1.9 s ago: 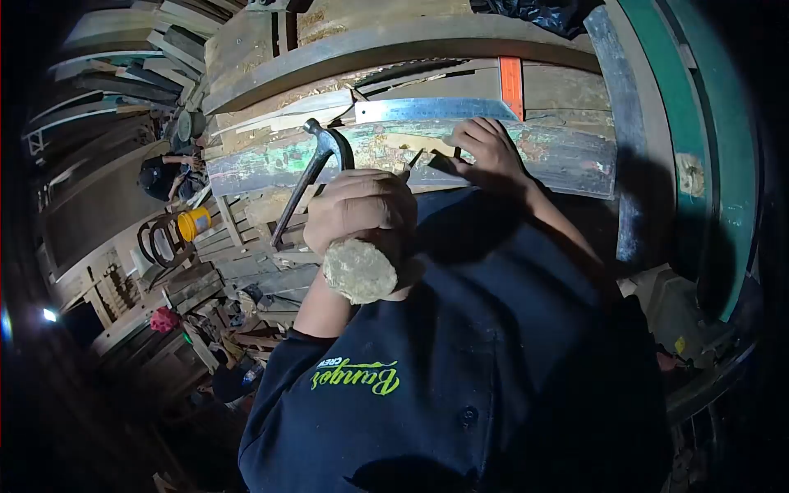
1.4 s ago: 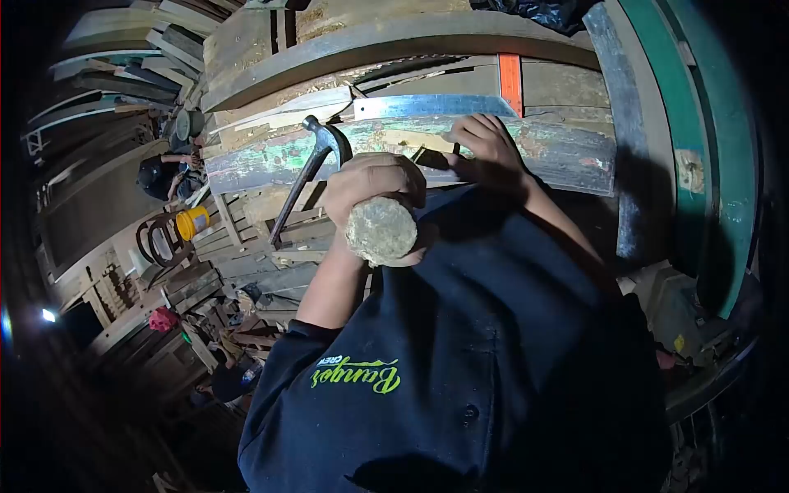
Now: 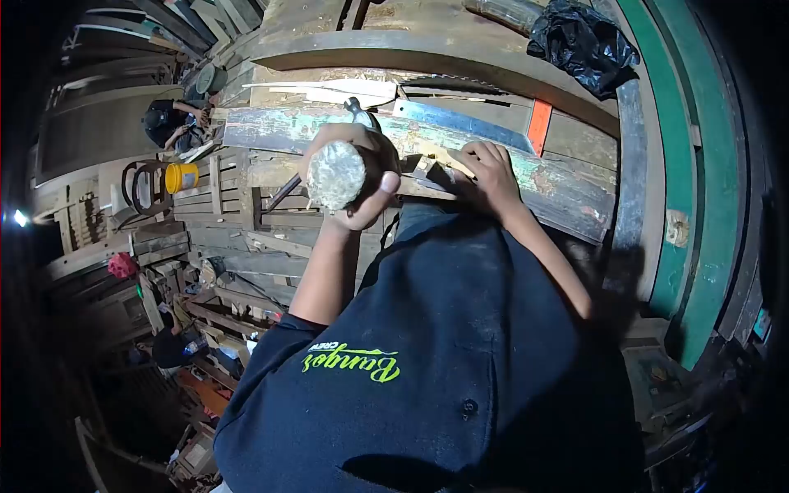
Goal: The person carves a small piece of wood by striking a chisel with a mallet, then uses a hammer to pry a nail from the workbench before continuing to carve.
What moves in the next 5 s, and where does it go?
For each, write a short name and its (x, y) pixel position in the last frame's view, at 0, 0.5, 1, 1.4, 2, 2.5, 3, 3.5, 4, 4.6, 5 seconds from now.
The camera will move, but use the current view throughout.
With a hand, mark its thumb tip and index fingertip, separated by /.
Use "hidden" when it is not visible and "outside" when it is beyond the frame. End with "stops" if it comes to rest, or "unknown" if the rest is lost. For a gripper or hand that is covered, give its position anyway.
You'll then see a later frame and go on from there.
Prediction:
chisel with worn wooden handle: (360, 175) (398, 175) (394, 168) (352, 160) (334, 185) (416, 185) (413, 192) (414, 179) (401, 183) (400, 177) (425, 181)
small pale wood piece: (441, 157) (450, 158) (444, 155) (446, 156) (449, 157) stops
left hand: (388, 177)/(369, 146) (428, 191)/(416, 149) (428, 182)/(417, 143) (375, 160)/(364, 140) (362, 175)/(344, 154) (447, 206)/(436, 164) (447, 209)/(440, 171) (439, 207)/(432, 161) (440, 204)/(432, 156) (441, 193)/(426, 147) (451, 210)/(443, 164)
right hand: (455, 173)/(453, 152) (458, 176)/(451, 153) (460, 174)/(452, 153) (460, 171)/(456, 151) (465, 174)/(467, 147) (469, 172)/(472, 153) stops

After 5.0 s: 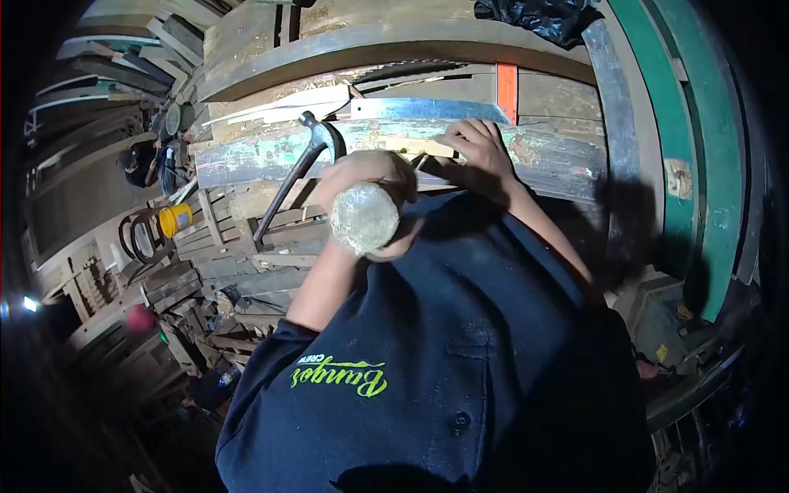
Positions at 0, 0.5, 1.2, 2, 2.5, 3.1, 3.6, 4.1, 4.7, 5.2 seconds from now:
chisel with worn wooden handle: (376, 202) (365, 220) (363, 229) (379, 202) (370, 226) (373, 222) (388, 194) (388, 212) stops
left hand: (412, 225)/(389, 180) (403, 232)/(381, 194) (403, 240)/(385, 195) (423, 219)/(401, 177) (416, 232)/(393, 187) (419, 228)/(396, 185) (420, 202)/(400, 168) (427, 220)/(403, 185) (428, 224)/(403, 181) (422, 211)/(405, 173)

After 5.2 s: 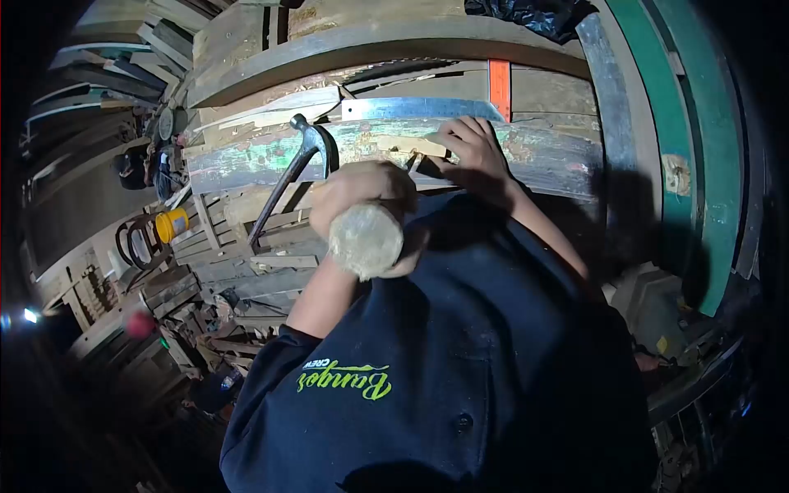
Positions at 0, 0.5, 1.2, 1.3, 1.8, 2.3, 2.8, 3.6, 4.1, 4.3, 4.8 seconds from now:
chisel with worn wooden handle: (376, 218) (362, 207) (366, 209) (350, 221) (358, 210) (366, 210) (353, 226) (368, 211) (375, 213) (356, 233) (367, 205)
left hand: (414, 216)/(396, 178) (404, 205)/(373, 173) (407, 217)/(377, 179) (404, 228)/(371, 186) (404, 226)/(373, 181) (407, 213)/(378, 177) (402, 227)/(375, 185) (414, 223)/(382, 181) (414, 224)/(385, 189) (407, 224)/(378, 187) (401, 199)/(372, 170)
right hand: (431, 162)/(433, 139) (429, 165)/(432, 137) (436, 171)/(425, 152) stops

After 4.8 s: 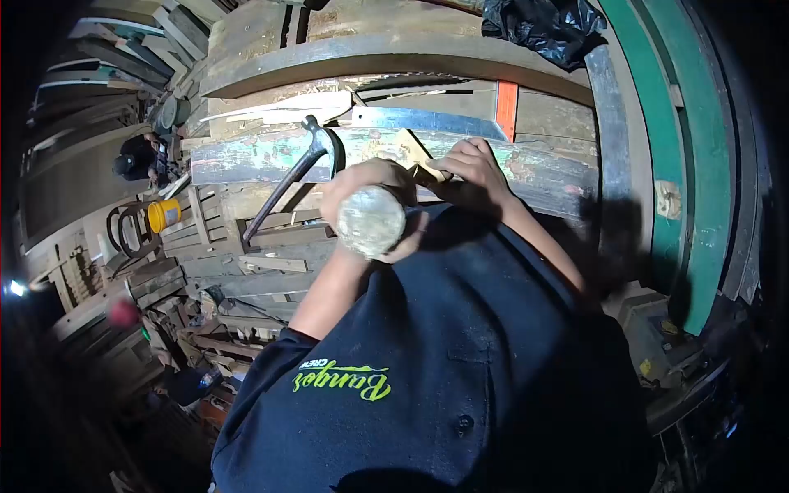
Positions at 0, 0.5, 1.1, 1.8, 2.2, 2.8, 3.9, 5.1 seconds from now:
chisel with worn wooden handle: (380, 207) (383, 209) (389, 198) (286, 217) (269, 266) (259, 269) (266, 231) (301, 198)
small pale wood piece: (420, 154) (420, 153) (420, 153) (421, 156) (416, 158) (406, 166) (394, 162) (401, 156)
left hand: (413, 205)/(389, 174) (419, 224)/(396, 183) (417, 210)/(400, 173) (248, 224)/(241, 190) (215, 264)/(222, 240) (220, 271)/(221, 231) (296, 237)/(276, 208) (333, 181)/(314, 166)
right hand: (441, 181)/(434, 165) (440, 183)/(434, 166) (437, 185)/(434, 170) (438, 184)/(440, 158) (437, 182)/(421, 125) (416, 204)/(416, 134) (416, 190)/(417, 173) (436, 176)/(426, 168)

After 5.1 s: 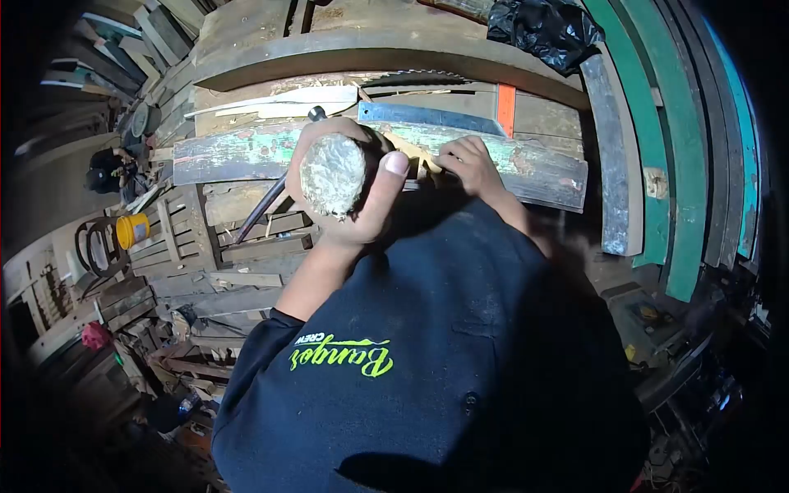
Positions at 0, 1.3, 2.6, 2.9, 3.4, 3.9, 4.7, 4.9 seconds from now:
chisel with worn wooden handle: (353, 171) (348, 170) (373, 144) (372, 141) (381, 146) (359, 163) (355, 159) (370, 146)
left hand: (394, 153)/(369, 138) (398, 143)/(369, 131) (423, 132)/(387, 114) (420, 130)/(384, 109) (417, 140)/(389, 126) (407, 140)/(379, 125) (410, 135)/(378, 119) (414, 133)/(382, 117)

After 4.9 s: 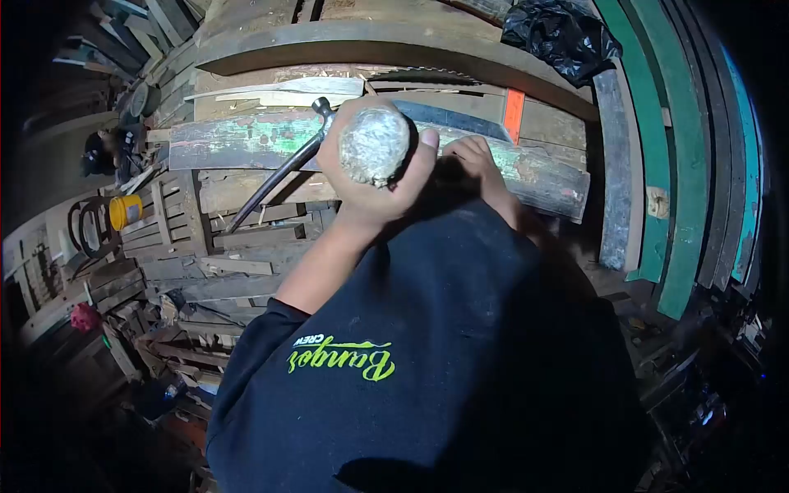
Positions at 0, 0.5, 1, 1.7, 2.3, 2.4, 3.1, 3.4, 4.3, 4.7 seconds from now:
chisel with worn wooden handle: (380, 147) (384, 146) (371, 156) (370, 140) (369, 149) (374, 154) (376, 149) (364, 158) (358, 162) (382, 147)

